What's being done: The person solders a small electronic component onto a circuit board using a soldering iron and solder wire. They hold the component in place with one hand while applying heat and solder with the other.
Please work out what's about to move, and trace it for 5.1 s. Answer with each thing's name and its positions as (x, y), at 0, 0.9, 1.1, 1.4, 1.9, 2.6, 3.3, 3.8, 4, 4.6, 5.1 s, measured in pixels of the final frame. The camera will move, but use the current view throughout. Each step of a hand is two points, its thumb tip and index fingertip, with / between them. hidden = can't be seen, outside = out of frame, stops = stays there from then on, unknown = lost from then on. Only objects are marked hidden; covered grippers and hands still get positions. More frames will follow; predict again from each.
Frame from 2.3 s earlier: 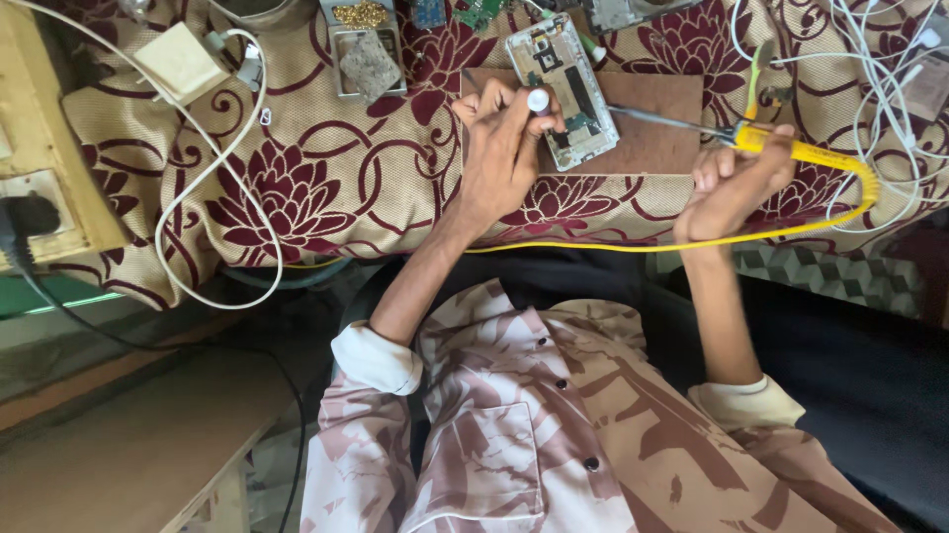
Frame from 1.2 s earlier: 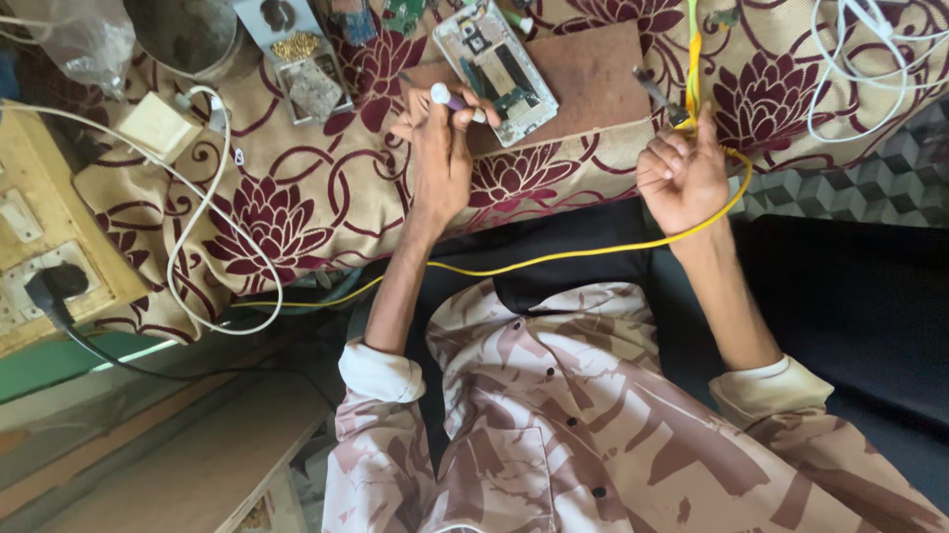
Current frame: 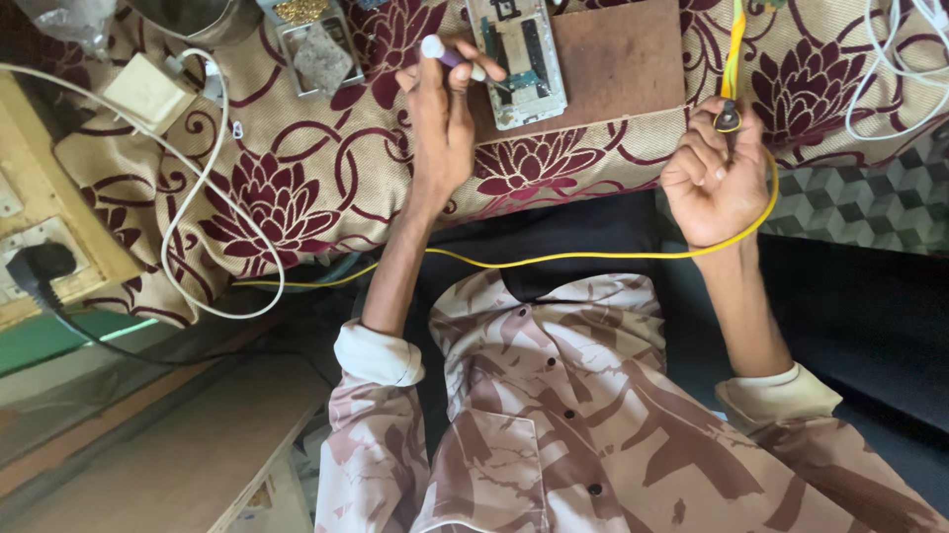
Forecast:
yellow soldering iron: (727, 117) outside outside outside outside outside (734, 37) (684, 79) (686, 81) (644, 57) (667, 48)
purple screwdriver with white cap: (452, 58) (441, 62) (440, 63) (439, 63) (437, 58) (438, 59) (424, 61) (436, 66) stops
left hand: (457, 59)/(474, 50) (441, 62)/(457, 48) (443, 65)/(457, 53) (444, 64)/(456, 53) (441, 60)/(451, 51) (443, 61)/(455, 54) (430, 62)/(442, 49) (437, 64)/(452, 54) (438, 65)/(453, 56) (442, 68)/(456, 64) (440, 57)/(453, 54)
right hand: (746, 102)/(728, 122) outside outside outside unknown

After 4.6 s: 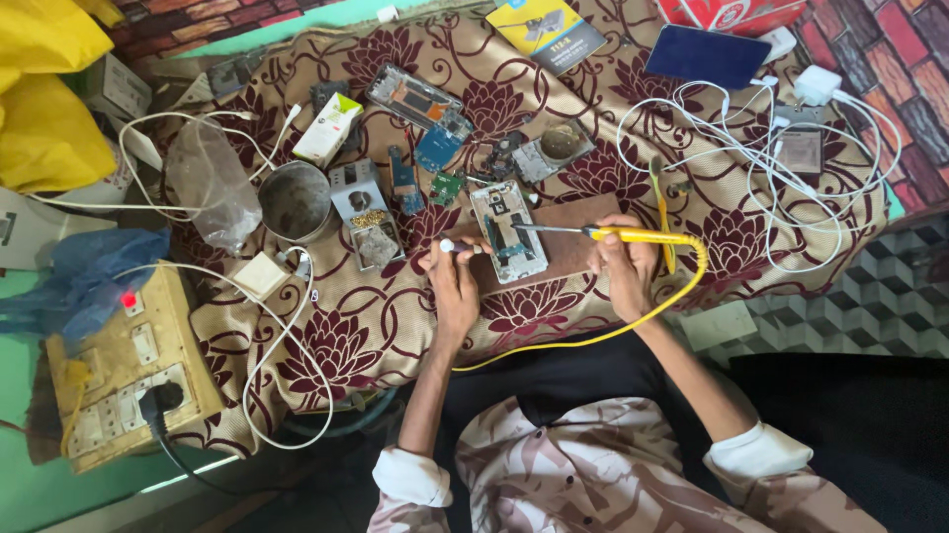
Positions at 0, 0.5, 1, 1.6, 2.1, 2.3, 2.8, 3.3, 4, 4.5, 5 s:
yellow soldering iron: (603, 232) (620, 225) (610, 253) (604, 258) (601, 259) (602, 258) (598, 268) (585, 256) (572, 234) (539, 241) (539, 238)
right hand: (615, 234)/(606, 225) (656, 222)/(624, 218) (627, 257)/(618, 246) (617, 254)/(610, 250) (613, 254)/(608, 252) (616, 253)/(610, 250) (606, 264)/(606, 261) (593, 247)/(599, 245) (550, 224)/(559, 224) (518, 229)/(533, 234) (522, 223)/(547, 241)

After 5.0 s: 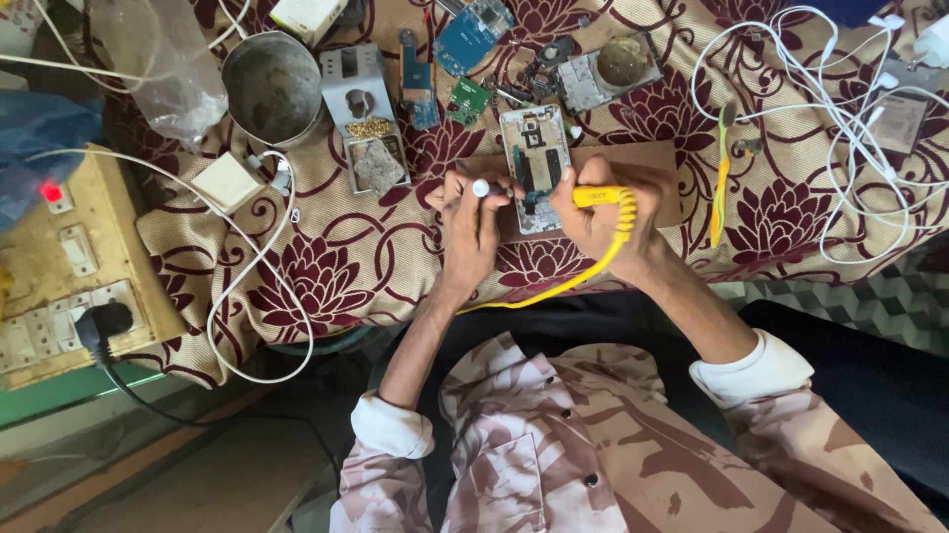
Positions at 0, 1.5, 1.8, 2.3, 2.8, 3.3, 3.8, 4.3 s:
yellow soldering iron: (584, 195) (636, 175) (653, 180) (669, 186) (742, 174) (724, 103) (691, 79) (677, 76)
right hand: (565, 173)/(593, 202) (608, 158)/(633, 188) (627, 167)/(642, 187) (693, 167)/(677, 187) (773, 160)/(744, 189) (732, 94)/(736, 101) (697, 59)/(705, 79) (661, 65)/(674, 70)

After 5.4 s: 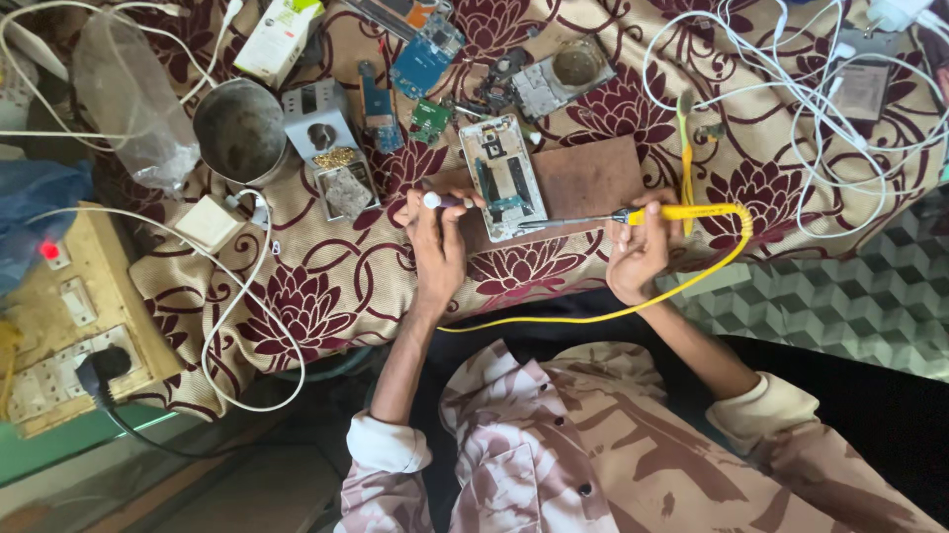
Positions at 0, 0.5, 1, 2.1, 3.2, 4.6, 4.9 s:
yellow soldering iron: (636, 216) (617, 219) (608, 224) (612, 220) (601, 230) stops
right hand: (660, 206)/(646, 205) (632, 215)/(631, 206) (618, 221)/(622, 215) (622, 217)/(626, 213) (605, 237)/(613, 223) stops

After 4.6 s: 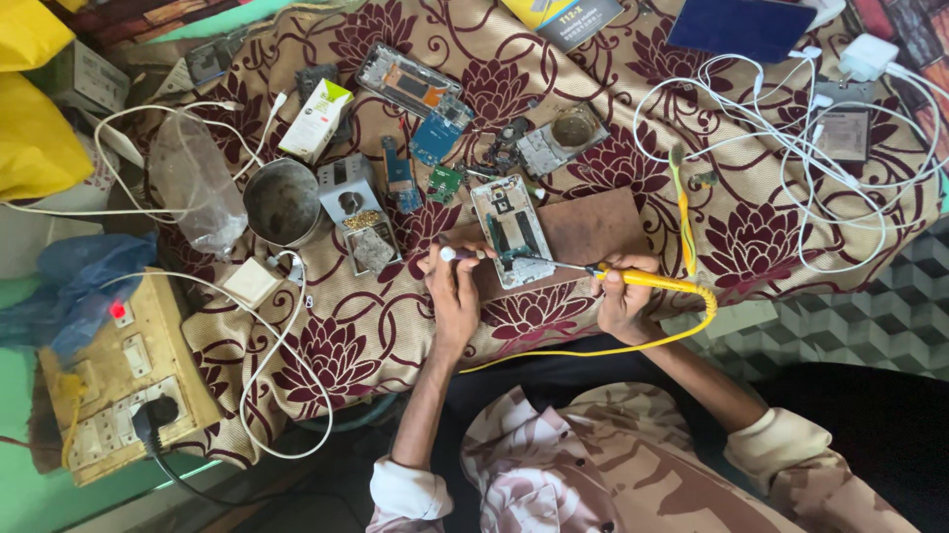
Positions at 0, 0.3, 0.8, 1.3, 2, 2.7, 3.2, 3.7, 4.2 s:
yellow soldering iron: (605, 274) (603, 275) (609, 275) (607, 279) (599, 273) (556, 242) (543, 263) (525, 272) (547, 250)
right hand: (610, 278)/(618, 264) (609, 277)/(617, 267) (615, 275)/(622, 267) (615, 276)/(621, 269) (605, 271)/(616, 262) (533, 245)/(547, 238) (519, 249)/(542, 253) (509, 255)/(537, 271) (526, 233)/(550, 254)

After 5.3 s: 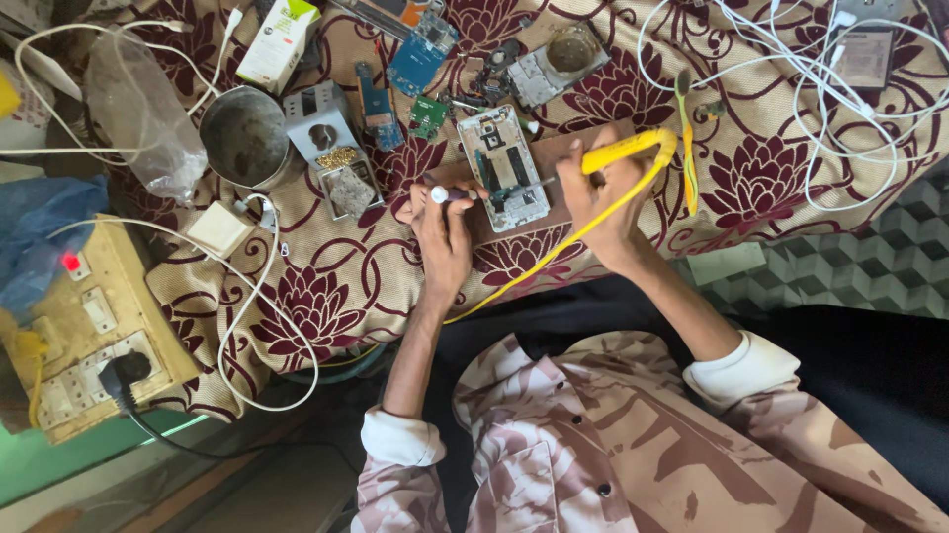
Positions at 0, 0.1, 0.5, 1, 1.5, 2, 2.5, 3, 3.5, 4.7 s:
yellow soldering iron: (592, 160) (598, 155) (614, 158) (659, 170) (671, 186) (677, 206) (667, 223) (656, 244) (673, 209) (645, 9)
right hand: (571, 147)/(589, 173) (581, 141)/(596, 167) (630, 133)/(623, 150) (684, 151)/(664, 172) (671, 171)/(670, 186) (682, 177)/(675, 198) (662, 190)/(664, 217) (646, 209)/(651, 236) (702, 198)/(668, 208) (623, 6)/(635, 6)

